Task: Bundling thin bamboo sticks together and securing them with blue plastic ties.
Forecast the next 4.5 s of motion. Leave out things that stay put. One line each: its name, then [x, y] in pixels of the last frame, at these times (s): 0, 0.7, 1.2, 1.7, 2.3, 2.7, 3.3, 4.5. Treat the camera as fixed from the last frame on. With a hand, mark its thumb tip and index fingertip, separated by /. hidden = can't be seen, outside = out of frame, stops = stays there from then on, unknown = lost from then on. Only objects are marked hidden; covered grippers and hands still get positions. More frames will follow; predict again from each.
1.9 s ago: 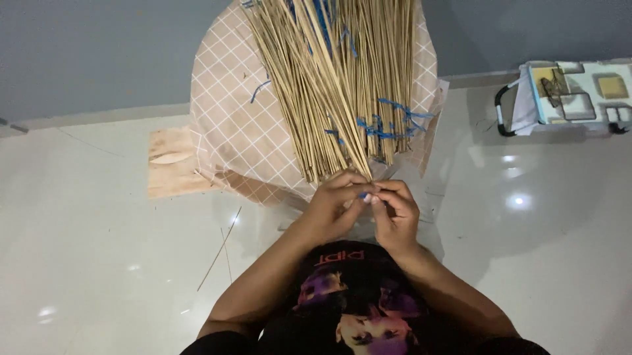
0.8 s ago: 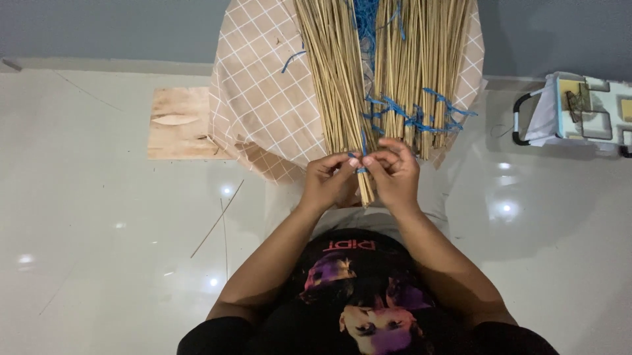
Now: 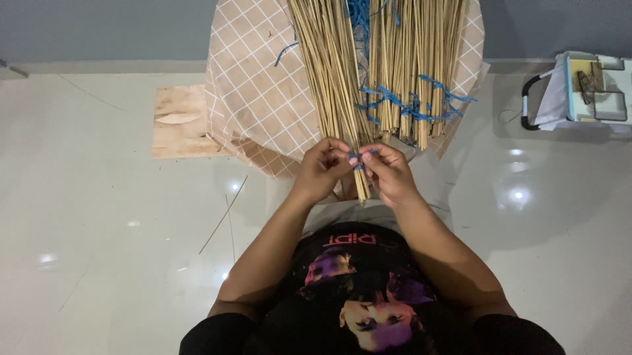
bundle of thin bamboo sticks: [342, 101] [344, 101] [342, 98] [338, 98] [327, 100] [165, 3] [286, 51] [385, 56]
blue plastic tie: [359, 162] [357, 164] [357, 162] [357, 158] [341, 178] [246, 86] [361, 166] hidden
left hand: [357, 163]/[350, 150] [349, 171]/[356, 156] [344, 169]/[352, 151] [328, 158]/[335, 156] [348, 158]/[348, 166] [266, 79]/[260, 78] [366, 158]/[361, 145] [308, 107]/[299, 105]
right hand: [363, 154]/[358, 149] [367, 164]/[358, 159] [371, 159]/[363, 156] [378, 158]/[374, 158] [394, 168]/[378, 166] [393, 167]/[379, 169] [352, 181]/[361, 146] [393, 147]/[404, 124]

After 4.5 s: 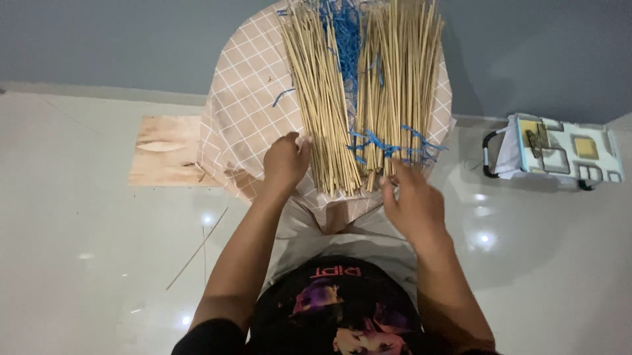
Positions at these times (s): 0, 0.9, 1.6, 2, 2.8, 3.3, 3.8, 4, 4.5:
bundle of thin bamboo sticks: hidden [283, 84] [288, 76] [278, 78] [325, 108] [352, 118] [373, 112] [379, 112] [380, 121]
left hand: [307, 142]/[298, 139] [292, 124]/[295, 126] [291, 120]/[295, 125] [280, 123]/[292, 131] [324, 169]/[327, 180] [330, 180]/[332, 186] [328, 180]/[330, 192] [333, 179]/[333, 193] [329, 184]/[330, 198]
right hand: [386, 182]/[395, 162] [371, 207]/[371, 188] [314, 156]/[322, 150] [334, 138]/[329, 136] [347, 157]/[338, 163] [337, 161]/[337, 162] [338, 159]/[337, 161] [351, 157]/[346, 160] [354, 155]/[343, 155]

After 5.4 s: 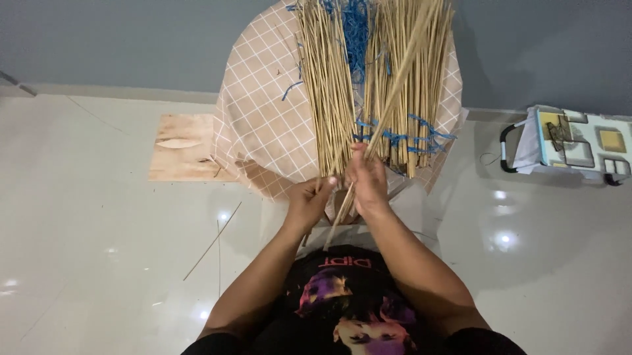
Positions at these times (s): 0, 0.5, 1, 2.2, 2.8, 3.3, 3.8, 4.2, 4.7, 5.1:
bundle of thin bamboo sticks: [387, 110] [399, 105] [332, 108] [216, 57] [256, 85] [174, 43] [226, 62] [233, 65] [221, 62] [152, 49]
left hand: [336, 181]/[337, 197] [330, 181]/[325, 187] [333, 186]/[318, 138] [271, 104]/[273, 122] [304, 128]/[305, 135] [254, 103]/[261, 127] [295, 118]/[293, 120] [291, 118]/[298, 123] [284, 123]/[286, 121] [256, 108]/[261, 97]
right hand: [360, 148]/[353, 152] [367, 148]/[356, 147] [311, 176]/[322, 178] [310, 119]/[308, 119] [299, 158]/[298, 164] [322, 155]/[329, 161] [322, 144]/[322, 145] [327, 138]/[322, 144] [314, 145]/[311, 145] [311, 147]/[321, 149]

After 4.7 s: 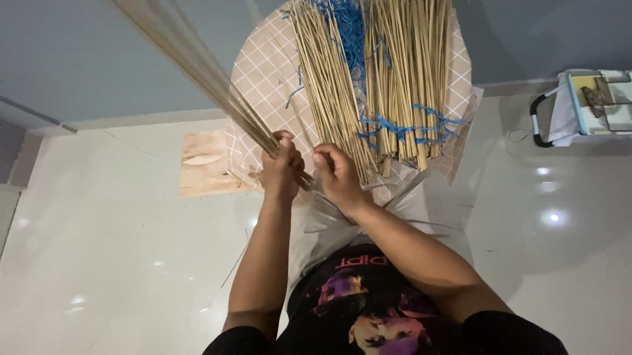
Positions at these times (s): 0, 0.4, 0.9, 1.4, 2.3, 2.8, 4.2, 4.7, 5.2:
bundle of thin bamboo sticks: [217, 89] [151, 88] [228, 78] [197, 96] [198, 78] [203, 79] [177, 129] [164, 129] [168, 151]
left hand: [285, 137]/[287, 136] [255, 127]/[259, 116] [275, 125]/[282, 147] [296, 138]/[312, 152] [278, 127]/[279, 150] [279, 129]/[286, 149] [297, 145]/[318, 147] [270, 156]/[297, 178] [269, 155]/[291, 180]
right hand: [317, 156]/[314, 156] [316, 157]/[326, 157] [327, 154]/[334, 160] [314, 163]/[319, 162] [333, 150]/[335, 155] [342, 140]/[341, 136] [321, 182]/[325, 176] [332, 196]/[323, 190] [328, 193]/[330, 198]

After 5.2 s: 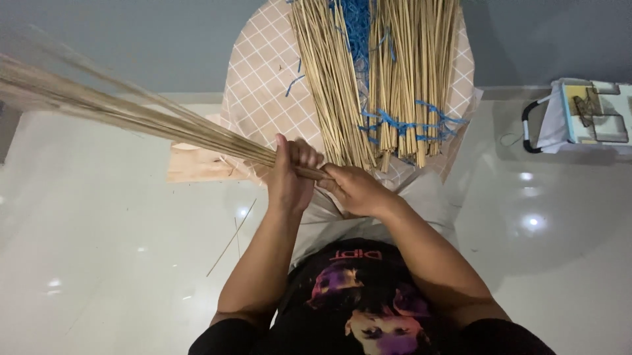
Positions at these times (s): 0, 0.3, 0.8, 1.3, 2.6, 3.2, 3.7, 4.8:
bundle of thin bamboo sticks: [163, 123] [173, 127] [177, 133] [261, 84] [282, 186] [297, 204] [285, 221] [294, 229]
blue plastic tie: hidden hidden hidden hidden hidden [347, 157] [351, 178] [387, 227]
left hand: [269, 135]/[290, 163] [266, 145]/[285, 174] [281, 151]/[292, 182] [335, 169]/[320, 142] [312, 161]/[313, 180] [341, 167]/[349, 131] [354, 173]/[363, 158] [369, 235]/[366, 236]
right hand: [326, 179]/[328, 185] [320, 195]/[324, 198] [324, 192]/[329, 195] [345, 186]/[345, 204] [391, 24]/[385, 24] [369, 154]/[363, 153] [383, 205]/[384, 203] [398, 208]/[395, 213]

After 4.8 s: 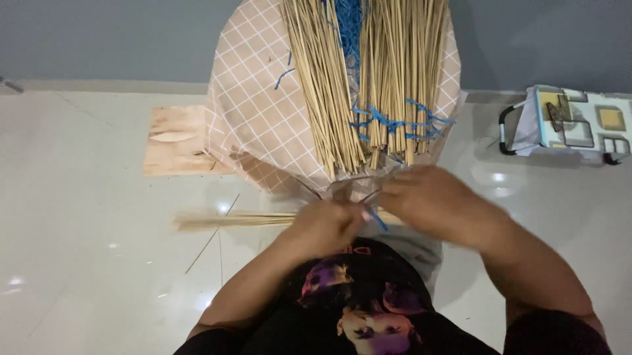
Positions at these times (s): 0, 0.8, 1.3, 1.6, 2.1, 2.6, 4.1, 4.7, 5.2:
bundle of thin bamboo sticks: [281, 219] [230, 177] [324, 112] [336, 100] [331, 103] [330, 108] [338, 122] [338, 119] [335, 117]
blue plastic tie: [375, 217] [369, 199] [387, 203] [390, 202] [364, 169] [352, 167] [355, 189] [351, 178] [354, 173]
left hand: [357, 225]/[354, 227] [353, 201]/[354, 200] [379, 187]/[383, 181] [383, 184]/[389, 179] [357, 167]/[358, 158] [342, 161]/[340, 155] [344, 190]/[344, 184] [342, 181]/[347, 176] [327, 181]/[332, 176]
right hand: [387, 198]/[384, 203] [349, 215]/[350, 218] [370, 198]/[369, 201] [372, 186]/[371, 189] [373, 183]/[355, 164] [361, 164]/[373, 143] [355, 187]/[354, 181] [359, 179]/[353, 174] [375, 168]/[373, 168]

